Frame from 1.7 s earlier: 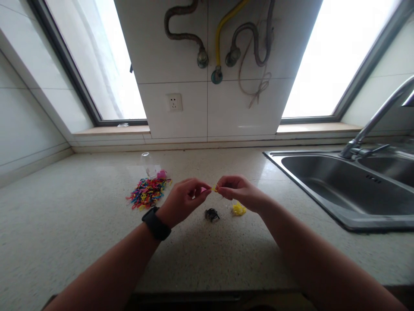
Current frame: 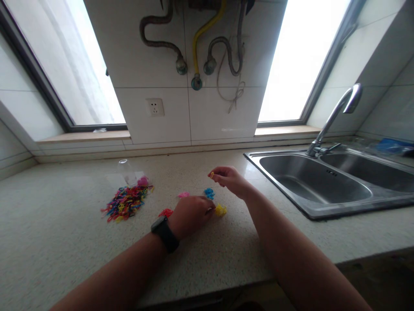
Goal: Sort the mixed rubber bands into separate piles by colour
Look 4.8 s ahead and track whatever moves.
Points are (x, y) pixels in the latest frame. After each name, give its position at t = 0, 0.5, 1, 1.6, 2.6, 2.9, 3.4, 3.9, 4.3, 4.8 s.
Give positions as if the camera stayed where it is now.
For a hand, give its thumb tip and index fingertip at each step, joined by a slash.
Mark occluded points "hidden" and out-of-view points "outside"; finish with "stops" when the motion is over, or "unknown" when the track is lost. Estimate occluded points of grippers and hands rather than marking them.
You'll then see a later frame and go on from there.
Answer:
yellow rubber bands: (212, 175) (219, 168) (218, 167) (211, 180) hidden hidden hidden hidden hidden hidden
left hand: (214, 210)/(214, 211) (195, 205)/(197, 204) (161, 182)/(164, 179) (158, 181)/(161, 180) (156, 181)/(158, 180) (150, 178)/(153, 177) (143, 188)/(146, 186) (142, 187)/(144, 185) (142, 183)/(142, 185) (149, 183)/(149, 184)
right hand: (210, 176)/(209, 177) (216, 169)/(215, 171) (218, 170)/(218, 171) (212, 183)/(212, 184) (218, 202)/(216, 203) (214, 189)/(214, 192) (216, 181)/(216, 183) stops

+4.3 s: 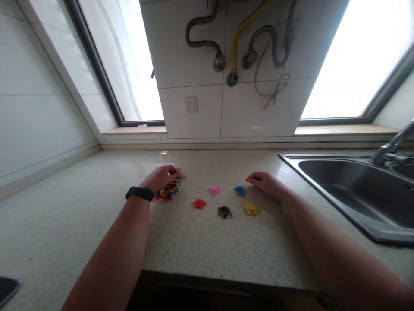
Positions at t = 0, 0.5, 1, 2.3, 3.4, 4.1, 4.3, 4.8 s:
left hand: (179, 174)/(178, 176) (184, 174)/(184, 176) (171, 175)/(172, 176) (177, 173)/(178, 175) (168, 170)/(168, 172) (169, 170)/(169, 172) (170, 169)/(170, 171) (177, 171)/(177, 173)
right hand: (248, 180)/(246, 182) (248, 181)/(247, 183) (247, 184)/(246, 186) (247, 171)/(246, 172) (245, 172)/(243, 173) (244, 171)/(243, 173) (243, 171)/(242, 173) (232, 175)/(230, 177)

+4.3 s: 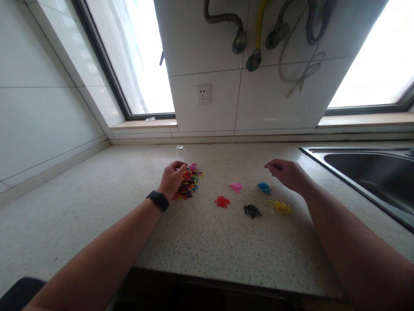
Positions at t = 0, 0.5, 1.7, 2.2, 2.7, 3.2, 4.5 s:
black rubber band: hidden (201, 171) (221, 184) (219, 183) (223, 185) (225, 186) (252, 212)
yellow rubber band: hidden hidden (222, 190) (228, 179) (240, 170) stops
blue rubber band: hidden hidden hidden (226, 179) (239, 169) (237, 173) (238, 169)
left hand: (188, 165)/(187, 167) (200, 168)/(199, 169) (220, 181)/(217, 182) (218, 181)/(216, 182) (221, 184)/(219, 185) (223, 185)/(221, 186) (246, 216)/(248, 217)
right hand: (269, 167)/(266, 169) (258, 172)/(254, 173) (223, 195)/(226, 194) (230, 186)/(231, 186) (240, 174)/(242, 176) (240, 177)/(241, 178) (241, 173)/(241, 174)

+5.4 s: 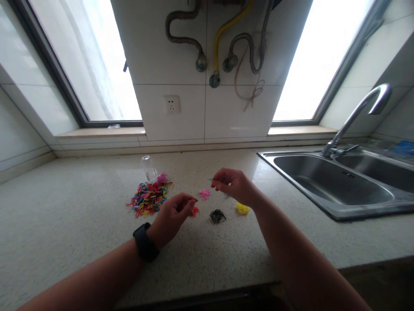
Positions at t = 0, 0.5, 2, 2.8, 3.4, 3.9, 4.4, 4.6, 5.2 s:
yellow rubber band: (211, 181) (199, 198) (211, 176) (251, 178) (241, 203) hidden hidden hidden hidden
blue rubber band: (210, 180) (198, 200) (197, 199) (197, 200) (197, 202) (199, 202) (206, 200) (218, 195) (229, 190)
left hand: (194, 202)/(195, 203) (195, 203)/(194, 200) (194, 203)/(192, 205) (193, 203)/(192, 205) (194, 204)/(192, 205) (195, 204)/(194, 205) (201, 203)/(199, 205) (214, 196)/(211, 199) (229, 189)/(224, 189)
right hand: (212, 184)/(213, 184) (202, 200)/(202, 199) (214, 179)/(214, 178) (252, 180)/(252, 178) (244, 201)/(242, 201) (244, 181)/(242, 187) (244, 178)/(242, 184) stops

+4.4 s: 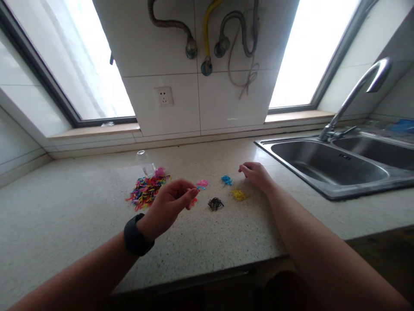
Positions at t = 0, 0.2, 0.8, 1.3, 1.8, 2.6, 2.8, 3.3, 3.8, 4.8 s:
blue rubber band: (201, 188) (213, 183) (226, 179) hidden hidden hidden hidden hidden hidden hidden
left hand: (197, 191)/(195, 193) (209, 184)/(207, 187) (226, 178)/(221, 178) (201, 208)/(201, 209) (191, 218)/(192, 220) (193, 223)/(192, 224) stops
right hand: (241, 166)/(239, 172) (241, 167)/(239, 173) (242, 166)/(240, 172) (242, 166)/(240, 172) (240, 166)/(240, 171) (169, 180)/(167, 180) (167, 183)/(165, 182) (163, 184)/(163, 184) (163, 184)/(160, 184) (167, 173)/(165, 173)

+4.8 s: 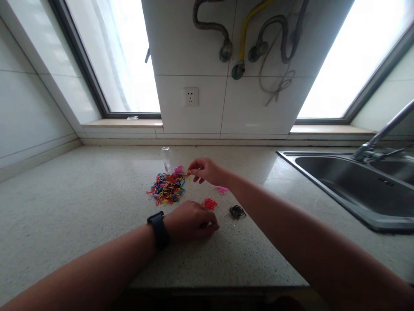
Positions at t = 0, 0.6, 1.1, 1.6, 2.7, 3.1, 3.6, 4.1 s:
yellow rubber band: (189, 173) (178, 177) (203, 170) (261, 168) (270, 175) (269, 174) (266, 195) (262, 204)
right hand: (190, 173)/(188, 172) (180, 177)/(178, 177) (205, 170)/(203, 169) (266, 168)/(265, 167) (272, 182)/(275, 177) (272, 182)/(275, 177) (270, 198)/(262, 194) (271, 204)/(262, 199)

